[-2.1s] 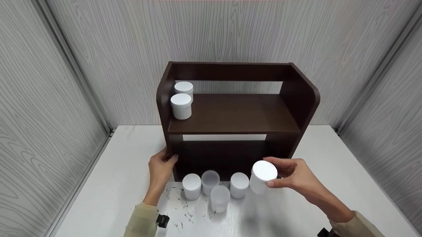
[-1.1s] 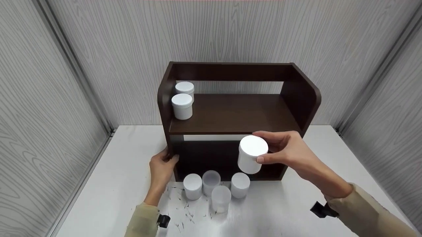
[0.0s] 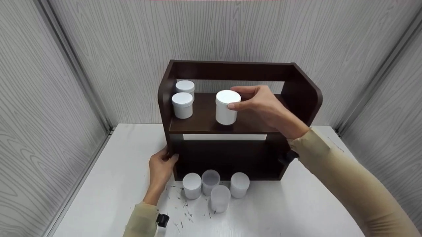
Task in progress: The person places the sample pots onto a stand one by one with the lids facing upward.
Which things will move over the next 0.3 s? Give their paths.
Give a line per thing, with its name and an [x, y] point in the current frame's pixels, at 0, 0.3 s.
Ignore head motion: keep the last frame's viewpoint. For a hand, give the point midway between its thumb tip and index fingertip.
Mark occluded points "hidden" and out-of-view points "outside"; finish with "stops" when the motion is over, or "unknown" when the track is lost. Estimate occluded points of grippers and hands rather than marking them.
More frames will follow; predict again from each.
white lidded sample pot: [227, 107] [219, 98]
right hand: [225, 96] [217, 87]

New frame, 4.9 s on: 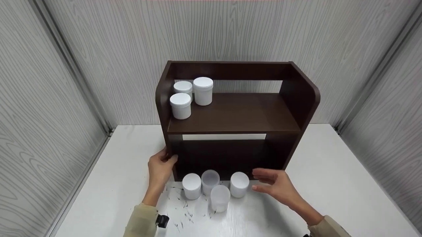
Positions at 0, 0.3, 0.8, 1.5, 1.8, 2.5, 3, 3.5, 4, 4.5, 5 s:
white lidded sample pot: [239, 184] [239, 184] [239, 184] [239, 184] [241, 185] [246, 188] [249, 188] [249, 188] [248, 189] [250, 187] [253, 181]
right hand: [250, 176] [248, 175] [242, 175] [238, 177] [240, 177] [245, 181] [248, 181] [247, 181] [247, 182] [249, 180] [252, 173]

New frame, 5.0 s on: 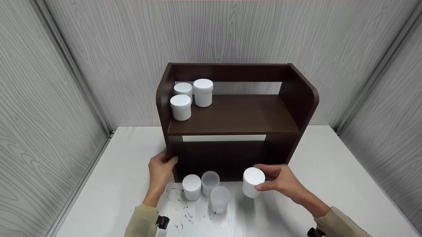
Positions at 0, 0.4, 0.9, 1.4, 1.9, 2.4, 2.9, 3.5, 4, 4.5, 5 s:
white lidded sample pot: [253, 182] [252, 176] [247, 159] [234, 137] [218, 115] [209, 106] [204, 104] stops
right hand: [252, 174] [250, 168] [246, 152] [234, 128] [217, 103] [205, 94] [201, 92] [201, 93] [201, 93] [212, 95] [225, 108]

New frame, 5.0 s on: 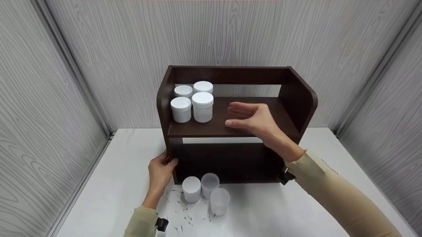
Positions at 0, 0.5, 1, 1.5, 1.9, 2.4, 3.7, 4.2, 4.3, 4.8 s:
translucent plastic sample pot: [220, 201] [220, 201] [220, 201] [220, 201] [220, 201] [220, 201] [221, 201] [227, 203] [227, 203] [232, 202]
right hand: [225, 110] [240, 137] [242, 167] [235, 184] [228, 192] [225, 193] [221, 194] [227, 195] [227, 195] [231, 195]

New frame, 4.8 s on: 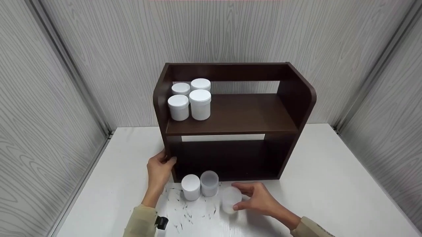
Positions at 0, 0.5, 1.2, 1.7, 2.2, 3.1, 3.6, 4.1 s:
translucent plastic sample pot: [231, 199] [231, 200] [230, 200] [233, 198] [238, 190] [246, 176] [250, 166] [249, 151]
right hand: [230, 192] [230, 192] [229, 192] [232, 188] [237, 181] [246, 167] [250, 156] [249, 141]

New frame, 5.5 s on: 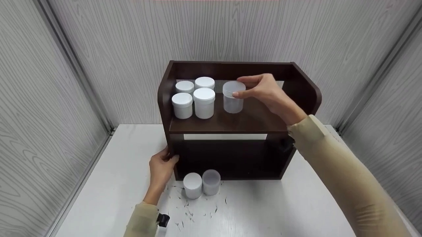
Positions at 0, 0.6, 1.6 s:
translucent plastic sample pot: [233, 97] [228, 93] [226, 92]
right hand: [233, 85] [227, 80] [224, 81]

